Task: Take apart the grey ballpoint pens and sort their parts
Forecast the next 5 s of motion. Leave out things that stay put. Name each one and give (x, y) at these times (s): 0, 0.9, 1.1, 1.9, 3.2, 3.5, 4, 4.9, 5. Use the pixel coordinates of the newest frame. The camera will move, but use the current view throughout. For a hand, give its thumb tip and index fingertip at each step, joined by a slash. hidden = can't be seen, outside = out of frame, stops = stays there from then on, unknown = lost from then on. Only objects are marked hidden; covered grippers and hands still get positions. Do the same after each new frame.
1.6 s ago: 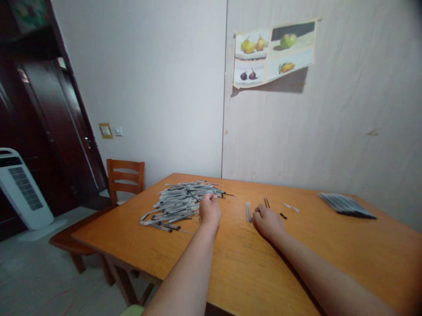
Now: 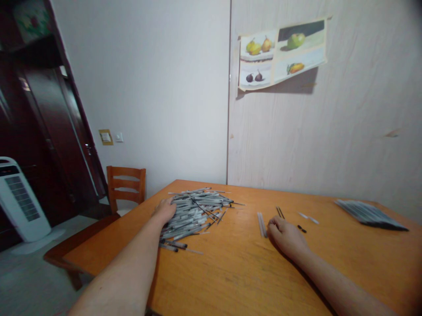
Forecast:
bunch of grey pens: hidden hidden hidden (174, 204) (243, 213) (245, 216) (247, 218) (243, 216) (242, 216)
left hand: (173, 204)/(175, 201) (176, 209)/(176, 205) (176, 209)/(177, 205) (172, 206)/(174, 203) (228, 220)/(226, 215) (229, 223)/(226, 217) (232, 225)/(226, 218) (228, 221)/(223, 217) (227, 221)/(223, 217)

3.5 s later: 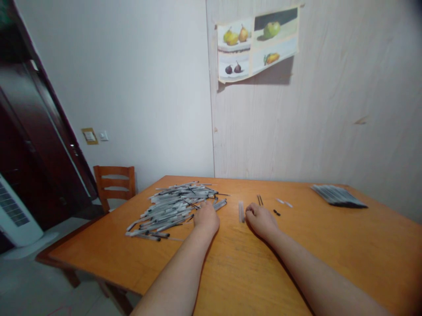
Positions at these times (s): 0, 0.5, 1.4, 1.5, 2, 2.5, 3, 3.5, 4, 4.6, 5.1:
grey pen barrel: hidden hidden hidden hidden (213, 203) (222, 189) (252, 182) (243, 180) (247, 180) (248, 191) (254, 193)
left hand: (211, 213)/(209, 208) (214, 215)/(209, 209) (210, 211)/(207, 208) (210, 211)/(207, 208) (207, 209)/(205, 208) (215, 198)/(217, 200) (253, 192)/(252, 194) (249, 193)/(246, 193) (253, 192)/(252, 195) (248, 191)/(250, 192) (255, 193)/(259, 194)
right hand: (249, 211)/(248, 215) (249, 212)/(248, 215) (249, 212)/(248, 216) (249, 212)/(248, 216) (249, 212)/(248, 215) (250, 212)/(248, 215) (250, 209)/(247, 210) (254, 204)/(250, 206) (253, 194)/(250, 204) (257, 201)/(250, 209) (259, 207)/(255, 213)

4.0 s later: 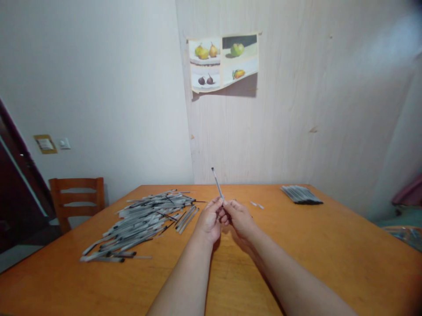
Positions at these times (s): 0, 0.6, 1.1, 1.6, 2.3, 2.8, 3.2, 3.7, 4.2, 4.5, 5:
grey pen barrel: (218, 187) (220, 198) (225, 199) (223, 200) (223, 201) (221, 201) (213, 202) (208, 202) (209, 203) (213, 202) (214, 203)
clear pen cap: hidden hidden hidden hidden hidden (227, 216) (223, 223) (247, 207) (259, 200) (259, 205) (258, 207)
left hand: (224, 199)/(224, 202) (221, 198)/(223, 199) (226, 200)/(230, 200) (223, 200)/(228, 204) (222, 198)/(228, 205) (219, 198)/(224, 205) (211, 195)/(216, 201) (207, 199)/(213, 201) (209, 199)/(214, 203) (213, 200)/(218, 203) (215, 201)/(219, 204)
right hand: (224, 201)/(223, 211) (228, 208)/(222, 216) (230, 214)/(225, 220) (229, 216)/(223, 226) (226, 217)/(223, 230) (225, 218)/(223, 234) (220, 224)/(220, 238) (243, 207)/(244, 211) (261, 200)/(263, 206) (263, 206)/(265, 212) (259, 207)/(262, 211)

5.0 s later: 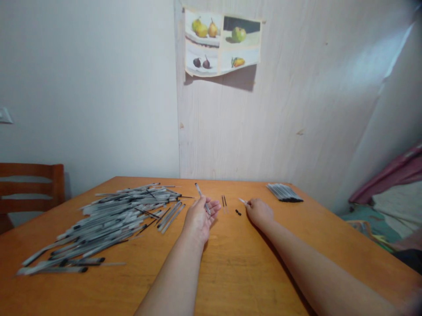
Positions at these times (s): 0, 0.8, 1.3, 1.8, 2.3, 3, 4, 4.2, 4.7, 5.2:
grey pen barrel: (203, 199) (210, 199) (230, 203) (228, 191) (209, 196) stops
left hand: (203, 197)/(208, 201) (212, 199)/(216, 202) (234, 210)/(233, 214) (214, 196)/(208, 197) (215, 196)/(215, 197) (213, 196)/(214, 200) (215, 196)/(214, 201) (217, 197)/(215, 197) (217, 197)/(215, 201) (217, 196)/(213, 202)
right hand: (246, 204)/(248, 208) (254, 198)/(251, 198) (244, 188)/(240, 195) (242, 190)/(243, 195) (226, 201)/(225, 205) (223, 206)/(226, 213) (222, 206)/(226, 212) (225, 203)/(224, 212) (222, 209)/(225, 212) (225, 204)/(220, 215)

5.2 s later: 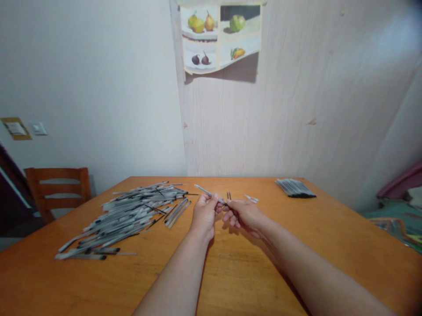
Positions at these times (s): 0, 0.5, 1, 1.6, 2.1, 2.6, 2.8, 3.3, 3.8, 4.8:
grey pen barrel: (210, 194) (209, 195) (205, 196) (203, 196) (203, 197) (204, 197) (204, 197) (206, 198) (201, 197) (193, 196)
black pen tip: (225, 204) (225, 205) (229, 206) (247, 206) (247, 207) (247, 208) (247, 208) hidden hidden hidden
left hand: (219, 193)/(216, 198) (218, 193)/(214, 199) (212, 194)/(211, 199) (209, 193)/(209, 198) (210, 193)/(209, 199) (210, 193)/(209, 199) (210, 194)/(209, 199) (212, 194)/(212, 200) (208, 193)/(208, 198) (197, 188)/(200, 195)
right hand: (227, 201)/(223, 211) (224, 209)/(228, 209) (229, 208)/(231, 209) (249, 209)/(249, 211) (249, 209)/(247, 211) (252, 210)/(248, 209) (253, 206)/(251, 204) (226, 207)/(227, 211) (229, 207)/(230, 210) (233, 206)/(236, 209)

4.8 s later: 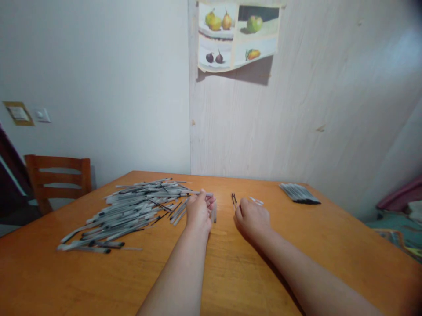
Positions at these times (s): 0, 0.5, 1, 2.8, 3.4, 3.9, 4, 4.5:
grey pen barrel: (200, 194) (201, 193) (202, 194) hidden (209, 206) (209, 207) (208, 207) (211, 210)

